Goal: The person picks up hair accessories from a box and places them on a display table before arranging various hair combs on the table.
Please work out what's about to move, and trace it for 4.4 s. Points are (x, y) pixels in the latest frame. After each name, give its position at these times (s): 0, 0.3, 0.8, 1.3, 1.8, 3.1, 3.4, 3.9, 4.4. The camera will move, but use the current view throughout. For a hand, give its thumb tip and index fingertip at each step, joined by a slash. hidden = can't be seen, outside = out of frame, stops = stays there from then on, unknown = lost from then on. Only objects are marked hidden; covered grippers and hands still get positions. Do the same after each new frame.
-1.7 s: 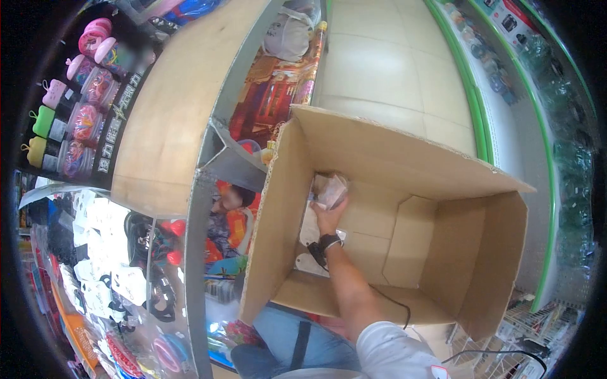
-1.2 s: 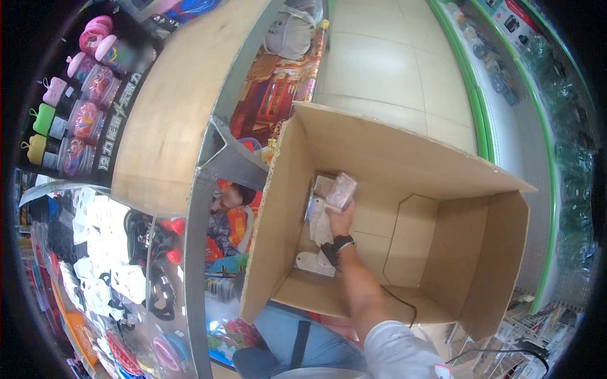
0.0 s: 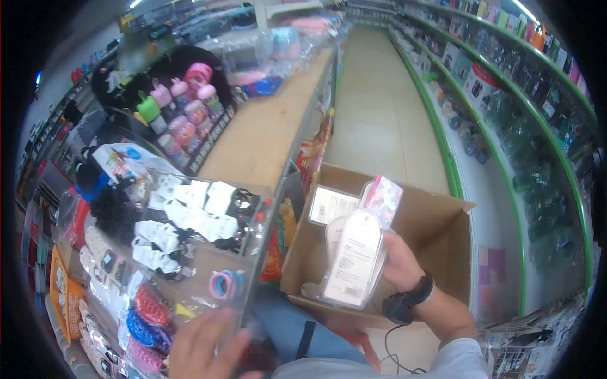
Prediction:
purple hair tie pack: (355, 258) outside hidden (73, 293) (86, 278) (73, 301) (80, 303) (75, 302) (75, 302)
beige carded hair tie pack: hidden hidden hidden (111, 238) (108, 254) (104, 277) (105, 278) (105, 279) (98, 293)
beige carded brown hair tie pack: hidden hidden hidden (131, 250) (127, 264) (124, 282) (124, 283) (125, 284) (118, 293)
pink hair accessory pack: (381, 202) (253, 207) (69, 218) (122, 188) (111, 200) (92, 217) (92, 221) (93, 225) (85, 227)
black hair tie pack: (334, 206) (178, 238) (56, 242) (95, 206) (91, 224) hidden hidden hidden hidden
left hand: (253, 374)/(243, 331) (277, 371)/(241, 338) (89, 312)/(77, 303) (84, 284)/(84, 284) (96, 274)/(91, 272) (94, 290)/(88, 287) (107, 298)/(108, 304) (105, 297)/(109, 303) (95, 301)/(94, 288)
right hand: (373, 229)/(360, 221) (249, 273)/(233, 245) (77, 266)/(81, 224) (114, 221)/(123, 199) (108, 234)/(118, 210) (99, 250)/(101, 238) (100, 252)/(101, 241) (101, 255)/(102, 241) (95, 264)/(96, 245)

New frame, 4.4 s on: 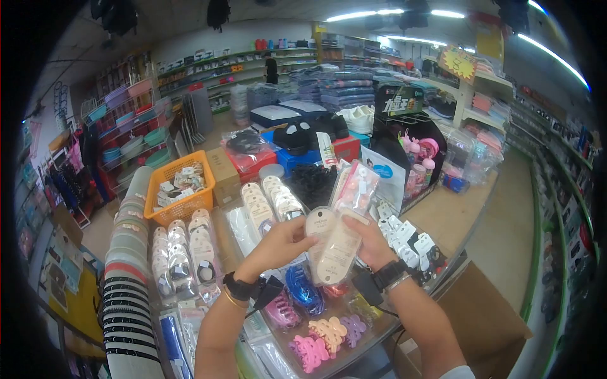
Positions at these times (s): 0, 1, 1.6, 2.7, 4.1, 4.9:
beige carded hair tie pack: (319, 236) (267, 227) (266, 229) hidden hidden hidden
beige carded brown hair tie pack: (339, 250) (348, 241) (346, 243) (308, 214) (268, 233) (269, 229)
pink hair accessory pack: (358, 190) (369, 194) (367, 193) (368, 200) (345, 212) (327, 214)
left hand: (317, 240)/(318, 230) (261, 221)/(253, 229) (269, 229)/(255, 223) (292, 224)/(294, 213) (271, 230)/(261, 209) (317, 255)/(322, 246)
right hand: (346, 219)/(345, 207) (357, 213)/(356, 205) (355, 215)/(356, 205) (372, 203)/(360, 203) (352, 218)/(342, 216) (348, 212)/(328, 217)

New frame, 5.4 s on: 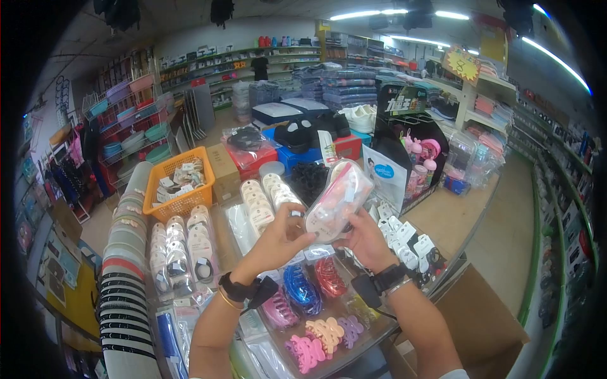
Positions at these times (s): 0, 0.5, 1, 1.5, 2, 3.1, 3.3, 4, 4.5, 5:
beige carded brown hair tie pack: (264, 221) (264, 221) (264, 221) (264, 221) (264, 221) (264, 221) (264, 221) (272, 230) (277, 230) (286, 227)
pink hair accessory pack: (338, 202) (250, 178) (231, 203) (235, 208) (235, 201) hidden hidden hidden hidden hidden
black hair tie pack: hidden (348, 205) (344, 205) (342, 204) (318, 219) (235, 213) stops
left hand: (312, 239)/(306, 214) (224, 169)/(227, 162) (218, 189)/(220, 179) (237, 220)/(229, 193) (279, 204)/(278, 192) (235, 228)/(229, 196) (254, 237)/(243, 234) (272, 257)/(261, 249) (270, 240)/(256, 238) (283, 239)/(260, 244)
right hand: (354, 211)/(342, 202) (343, 221)/(347, 210) (341, 223)/(345, 210) (340, 224)/(343, 211) (324, 242)/(323, 222) (328, 238)/(324, 233) (328, 238)/(323, 233) (458, 268)/(459, 253) (470, 313)/(472, 310) (462, 322)/(462, 320)

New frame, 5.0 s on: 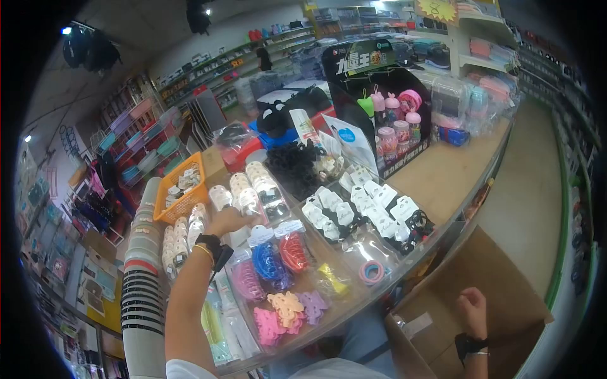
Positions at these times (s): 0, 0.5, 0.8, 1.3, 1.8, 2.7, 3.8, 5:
thin black hair tie pack: hidden (416, 323) (416, 323) (408, 323) (397, 322) (254, 274) (226, 218) hidden
black hair tie pack with price sticker: hidden (400, 324) (400, 324) (400, 324) (392, 326) (292, 296) (289, 205) (235, 211)
left hand: (255, 217)/(239, 225) (223, 215)/(222, 211) (227, 258)/(231, 240) (247, 274)/(247, 254) (254, 288)/(247, 264) (255, 308)/(216, 222) (216, 209)/(208, 196) (223, 214)/(213, 183)
right hand: (462, 298)/(463, 296) (450, 313)/(450, 315) (426, 336)/(436, 331) (414, 324)/(416, 312) (400, 331)/(403, 328) (295, 292)/(277, 262) (293, 205)/(286, 199) (264, 237)/(265, 228)

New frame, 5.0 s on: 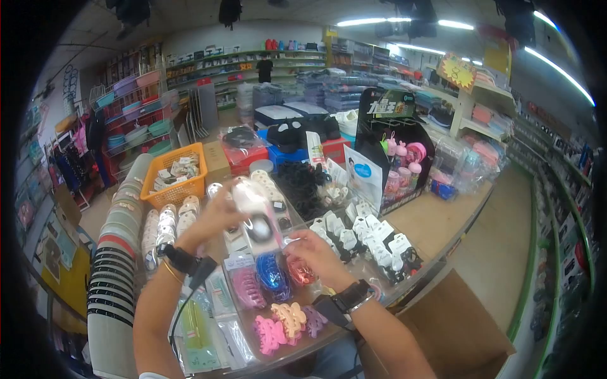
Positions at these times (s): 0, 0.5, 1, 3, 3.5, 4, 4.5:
black hair tie pack with price sticker: (257, 218) (227, 221) (230, 226) stops
left hand: (247, 217)/(239, 183) (219, 220)/(210, 195) (229, 230)/(212, 207) outside outside outside (183, 351)/(154, 338)
right hand: (290, 249)/(289, 241) (295, 244)/(294, 239) (297, 244)/(294, 241) (382, 374)/(383, 370) (382, 376)/(386, 369) (382, 373)/(388, 368) (381, 376)/(386, 363)

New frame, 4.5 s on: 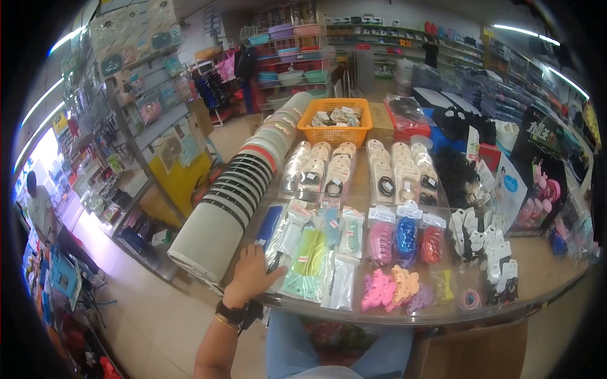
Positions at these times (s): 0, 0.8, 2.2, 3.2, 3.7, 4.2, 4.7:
bunch of packaged combs: (277, 235) (286, 240) (293, 245) (245, 223) (452, 301) (468, 367) (438, 360)
left hand: (285, 270)/(262, 248) (292, 274)/(269, 241) (299, 269)/(289, 250) (258, 262)/(248, 236) (397, 360)/(405, 309) (289, 274)/(281, 246) (305, 267)/(286, 236)
right hand: outside/(420, 378) outside outside (383, 354)/(393, 332) (385, 369)/(418, 336) (461, 369)/(463, 365) (434, 367)/(432, 369)

